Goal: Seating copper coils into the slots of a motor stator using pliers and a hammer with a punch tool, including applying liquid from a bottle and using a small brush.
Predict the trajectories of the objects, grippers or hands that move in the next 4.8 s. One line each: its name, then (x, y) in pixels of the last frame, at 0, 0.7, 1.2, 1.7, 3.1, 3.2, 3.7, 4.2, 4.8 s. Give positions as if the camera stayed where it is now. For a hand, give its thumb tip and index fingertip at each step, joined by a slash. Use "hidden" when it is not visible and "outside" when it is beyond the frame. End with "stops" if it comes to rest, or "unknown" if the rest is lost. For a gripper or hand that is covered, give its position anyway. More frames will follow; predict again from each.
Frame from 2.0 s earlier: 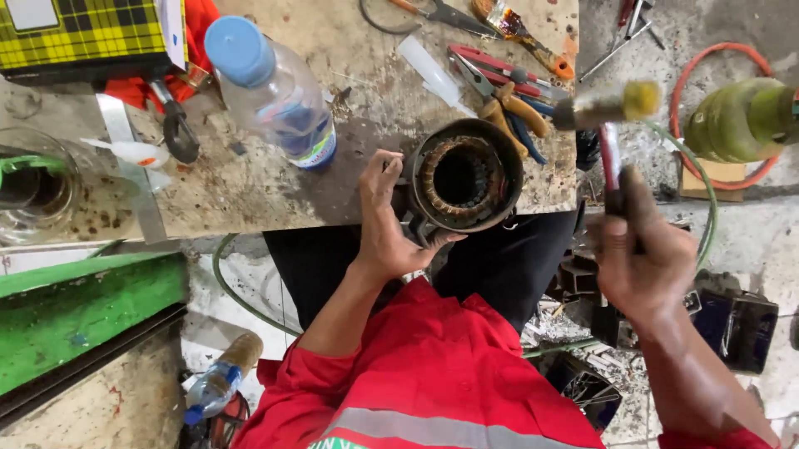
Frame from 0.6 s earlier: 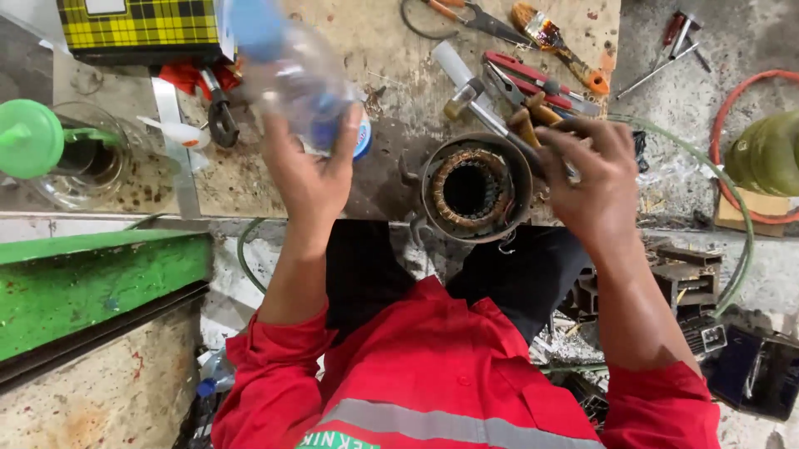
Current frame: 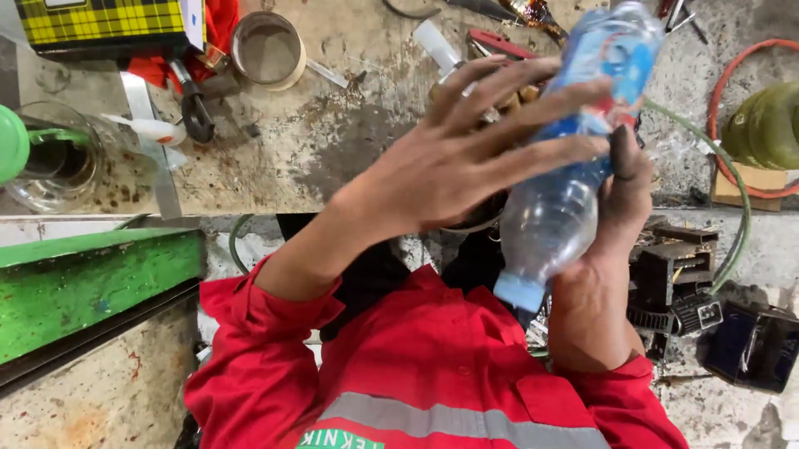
motor stator with copper coils: (474, 215) (463, 187) (464, 184) (463, 184) (457, 188) (459, 186) stops
small mallet with yellow tip and black grip: (482, 122) (454, 113) stops
large plastic bottle with light blue cap: (578, 150) (592, 90) (634, 103) (645, 142) (562, 111) (565, 106) (617, 124) (623, 159) (673, 46)
left hand: (549, 172)/(580, 131) (445, 246)/(410, 143) stops
right hand: (652, 134)/(574, 80) (570, 99)/(632, 51) (626, 106)/(711, 67) (632, 149)/(687, 101) (548, 123)/(624, 85) (558, 117)/(621, 89) (595, 124)/(615, 100) (604, 164)/(642, 116) (727, 22)/(717, 11)

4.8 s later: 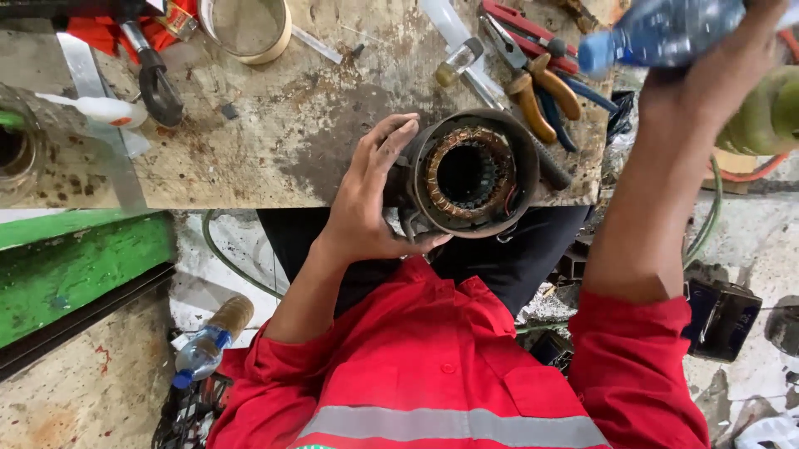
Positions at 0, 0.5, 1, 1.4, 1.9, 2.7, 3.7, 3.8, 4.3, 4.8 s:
small mallet with yellow tip and black grip: (507, 117) (507, 117) (507, 117) (507, 117) (507, 117) (507, 117) (507, 117) (507, 117) (598, 102) (573, 204)
large plastic bottle with light blue cap: (699, 22) (672, 12) (646, 3) (640, 73) (666, 112) (638, 165) (402, 38) (251, 44) (238, 102) (249, 104)
left hand: (447, 235)/(411, 130) (448, 238)/(413, 132) (448, 237)/(412, 132) (449, 237)/(415, 136) (452, 235)/(417, 134) (450, 235)/(416, 133) (445, 95)/(384, 5) (302, 86)/outside (315, 130)/(205, 93) (466, 255)/(376, 138)

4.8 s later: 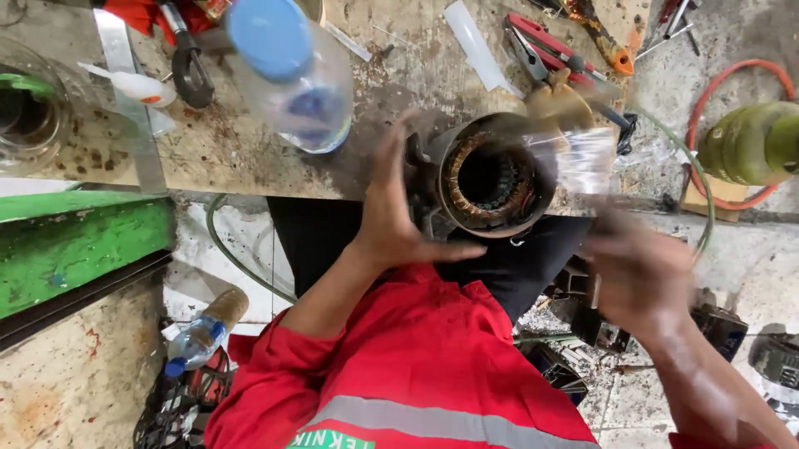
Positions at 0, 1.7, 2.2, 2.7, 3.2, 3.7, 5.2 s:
small mallet with yellow tip and black grip: (594, 200) (536, 215) (563, 212) (599, 205) (612, 219) (639, 245) (635, 297)
left hand: (477, 252)/(402, 128) (469, 237)/(426, 136) (466, 241)/(425, 138) stops
right hand: (621, 248)/(600, 251) (625, 251)/(627, 235) (574, 248)/(576, 212) (612, 245)/(612, 211) (631, 262)/(645, 228) (645, 280)/(647, 260) (641, 319)/(651, 287)

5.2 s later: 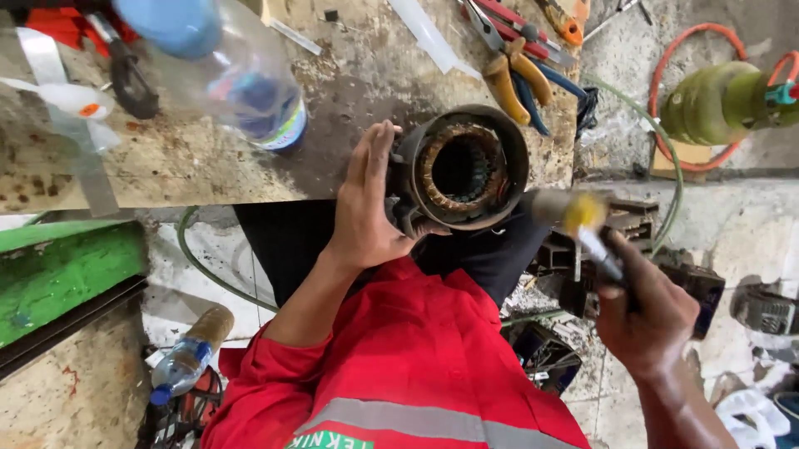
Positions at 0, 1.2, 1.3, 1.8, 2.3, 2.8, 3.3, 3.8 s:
small mallet with yellow tip and black grip: (607, 263) (526, 237) (543, 234) (527, 218) (534, 206) (542, 200) (562, 187) (594, 185)
right hand: (618, 285)/(625, 253) (585, 259)/(573, 238) (581, 261)/(566, 231) (559, 246)/(557, 214) (564, 233)/(561, 202) (570, 221)/(565, 193) (567, 225)/(569, 184) (576, 218)/(574, 188)

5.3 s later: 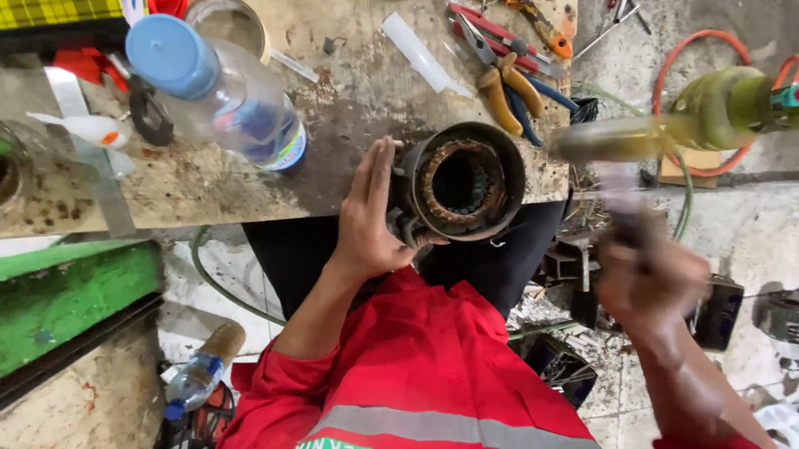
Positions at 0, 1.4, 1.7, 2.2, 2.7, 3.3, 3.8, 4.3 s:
motor stator with copper coils: (464, 182) (465, 180) (458, 176) (463, 205) (453, 201) (460, 213) (453, 206) (463, 203)
small mallet with yellow tip and black grip: (623, 212) (511, 143) (461, 119) (476, 137) stops
blue-handled wire cutters: (532, 105) (532, 105) (532, 105) (532, 105) (534, 117) (583, 151) (564, 212) (550, 208)
left hand: (441, 239)/(389, 149) (479, 263)/(447, 175) (480, 228)/(465, 205) (476, 208)/(477, 206) (466, 205)/(460, 209) (508, 179)/(495, 190) (475, 185)/(478, 169) (498, 242)/(496, 137)
right hand: (609, 238)/(623, 202) (514, 173)/(523, 146) (488, 166)/(493, 146) (519, 118)/(544, 89) (522, 145)/(544, 121) (589, 175)/(578, 172) (556, 241)/(573, 227) (552, 239)/(559, 210)

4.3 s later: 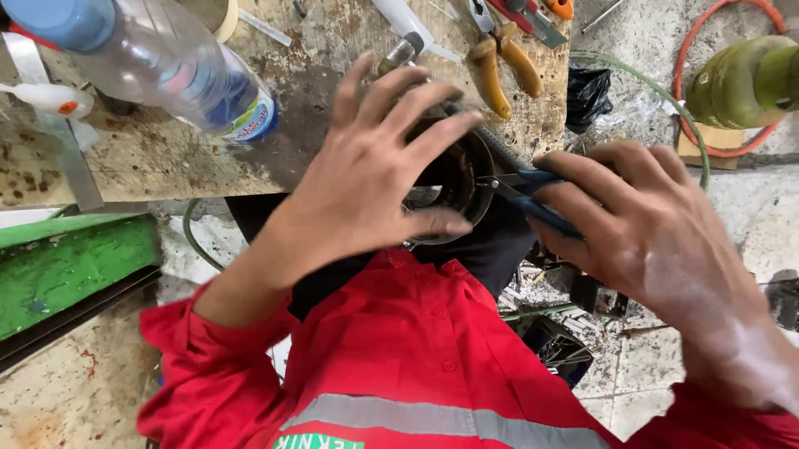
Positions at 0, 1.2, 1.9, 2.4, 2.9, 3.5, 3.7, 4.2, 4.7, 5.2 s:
motor stator with copper coils: (437, 185) (431, 181) (431, 180) (426, 173) (425, 175) (425, 173) (423, 171) (428, 171) stops
blue-handled wire cutters: (529, 192) (505, 182) (512, 181) (567, 140) (543, 130) (524, 131) (520, 131) (538, 192) (507, 181) (506, 176)
left hand: (473, 228)/(474, 112) (466, 245)/(397, 126) (466, 239)/(401, 127) (453, 233)/(451, 152) (462, 174)/(459, 172) (463, 177)/(438, 182) (440, 165)/(433, 201) (457, 177)/(440, 181) (458, 171)/(443, 178) (460, 173)/(447, 175)
right hand: (534, 224)/(541, 193) (537, 213)/(519, 158) (539, 202)/(527, 152) (549, 161)/(563, 116) (521, 138)/(542, 101) (502, 140)/(526, 100) (500, 143)/(524, 101) (526, 214)/(531, 156) (506, 211)/(504, 154) (514, 202)/(500, 154)

